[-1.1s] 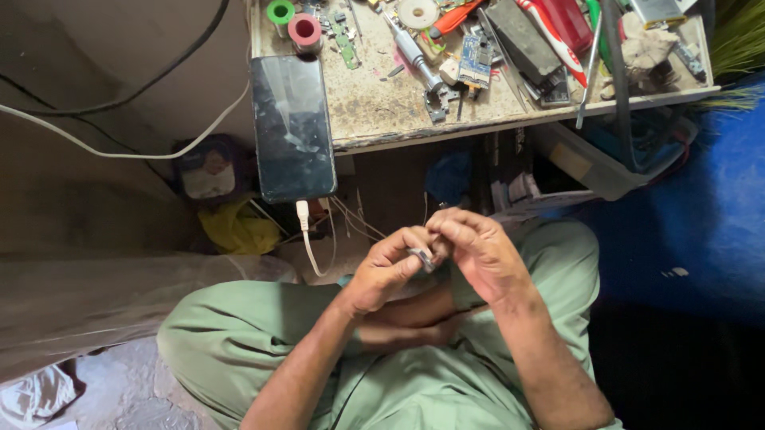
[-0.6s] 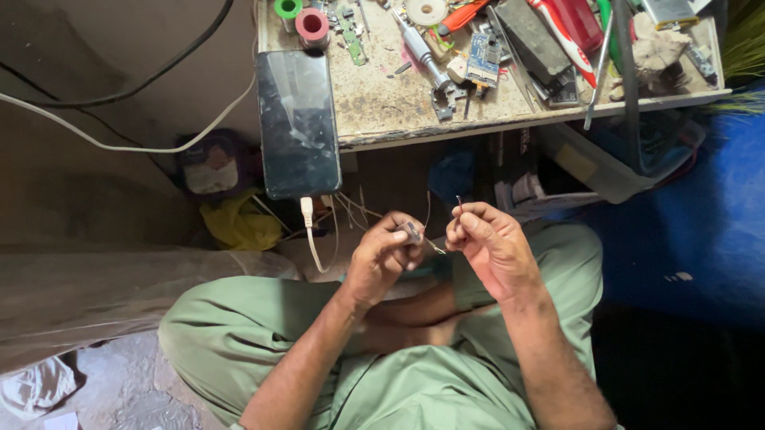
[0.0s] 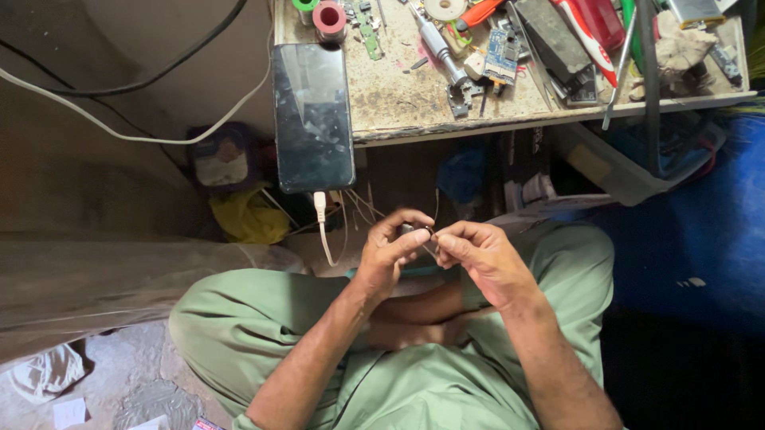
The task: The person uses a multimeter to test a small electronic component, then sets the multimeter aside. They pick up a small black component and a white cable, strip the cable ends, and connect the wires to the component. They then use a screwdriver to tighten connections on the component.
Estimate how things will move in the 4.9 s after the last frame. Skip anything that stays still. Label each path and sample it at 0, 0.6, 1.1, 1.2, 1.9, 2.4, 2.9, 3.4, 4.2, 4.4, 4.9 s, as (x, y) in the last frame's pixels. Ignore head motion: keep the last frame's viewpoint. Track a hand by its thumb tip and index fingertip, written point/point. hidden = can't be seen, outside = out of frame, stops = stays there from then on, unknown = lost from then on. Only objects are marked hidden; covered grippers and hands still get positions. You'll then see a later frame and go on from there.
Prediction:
small grey phone battery: (409, 231) (401, 229) (409, 229) (410, 234) (421, 242) (429, 244) (435, 238) (481, 226) (473, 232) (466, 267) (416, 273)
thin red lead wire: (434, 233) (429, 232) (436, 218) (441, 218) (449, 231) (454, 230) hidden hidden hidden hidden hidden
thin white lead wire with metal tip: (428, 250) (425, 249) (436, 243) (438, 242) (457, 262) (417, 241) (386, 224) (446, 238) (448, 246) (475, 288) (447, 279)
left hand: (420, 237)/(424, 227) (414, 232)/(413, 228) (401, 217)/(409, 227) (400, 223)/(413, 228) (435, 250)/(437, 243) (442, 254)/(445, 239) (437, 245)/(428, 207) (392, 244)/(389, 251) (353, 13)/(345, 7) (459, 269)/(454, 229) (416, 285)/(417, 274)
right hand: (449, 240)/(439, 241) (445, 234)/(437, 233) (454, 223)/(450, 225) (458, 222)/(455, 225) (467, 234)/(462, 238) (468, 231)/(462, 226) (455, 241)/(448, 234) (498, 227)/(494, 223) (492, 237)/(489, 230) (476, 264)/(475, 260) (477, 255)/(457, 235)

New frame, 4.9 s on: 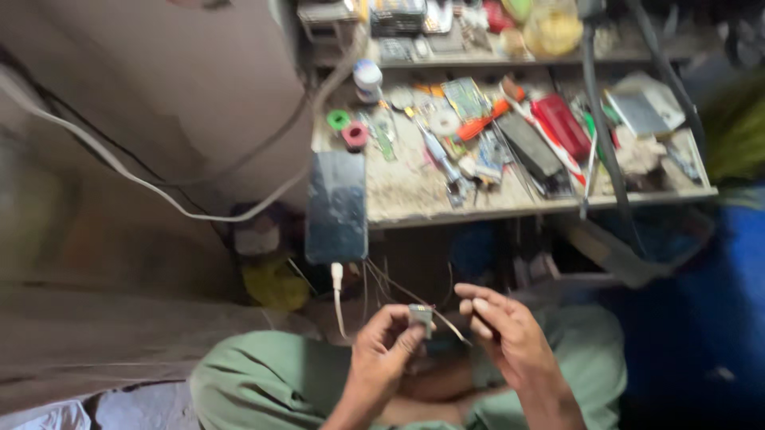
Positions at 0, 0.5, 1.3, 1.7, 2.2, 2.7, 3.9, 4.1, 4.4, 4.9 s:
small grey phone battery: (421, 318) (421, 317) (432, 332) (436, 333) (432, 299) (420, 294) (468, 311) (486, 300) (489, 296) (494, 296)
thin red lead wire: hidden hidden (465, 283) (471, 277) (460, 289) (449, 308) hidden hidden hidden hidden
thin white lead wire with metal tip: (448, 324) (454, 333) (415, 296) (414, 298) (385, 284) (381, 286) (407, 291) (459, 307) (453, 301) (454, 296)
left hand: (420, 328)/(422, 319) (432, 323)/(432, 314) (456, 334)/(453, 328) (456, 332)/(453, 327) (453, 296)/(455, 298) (442, 292)/(439, 302) (468, 322)/(465, 315) (434, 296)/(423, 282) (362, 56)/(339, 55) (373, 39)/(350, 37)
right hand: (477, 304)/(460, 287) (491, 298)/(467, 295) (473, 309)/(464, 282) (477, 301)/(469, 290) (472, 311)/(462, 303) (482, 324)/(470, 342) (483, 317)/(481, 308) (501, 305)/(497, 293) (508, 302)/(505, 289) (511, 303)/(507, 290)

